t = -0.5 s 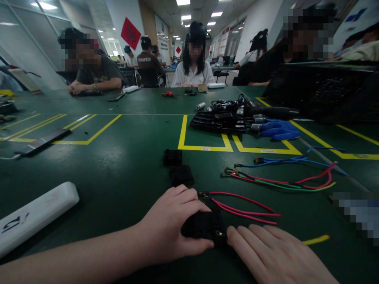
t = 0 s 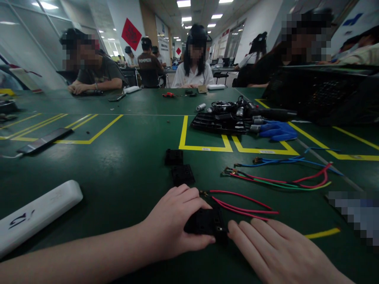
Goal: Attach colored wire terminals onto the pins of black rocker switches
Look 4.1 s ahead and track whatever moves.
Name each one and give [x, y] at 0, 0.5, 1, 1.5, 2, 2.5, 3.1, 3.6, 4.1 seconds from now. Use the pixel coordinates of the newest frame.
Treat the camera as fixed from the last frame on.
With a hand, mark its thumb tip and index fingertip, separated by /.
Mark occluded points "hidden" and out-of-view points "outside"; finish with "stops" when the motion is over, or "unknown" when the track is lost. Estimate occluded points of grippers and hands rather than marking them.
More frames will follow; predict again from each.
yellow wire with terminal: [310, 236] [307, 229] [297, 224] [307, 224] [298, 223] [308, 230] [307, 226] [309, 232] [299, 226]
right hand: [255, 242]/[229, 229] [251, 239]/[228, 227] [257, 230]/[228, 229] [251, 234]/[230, 228] [256, 232]/[230, 231] [252, 237]/[229, 227] [252, 237]/[230, 228] [255, 242]/[228, 226] [253, 239]/[227, 228]

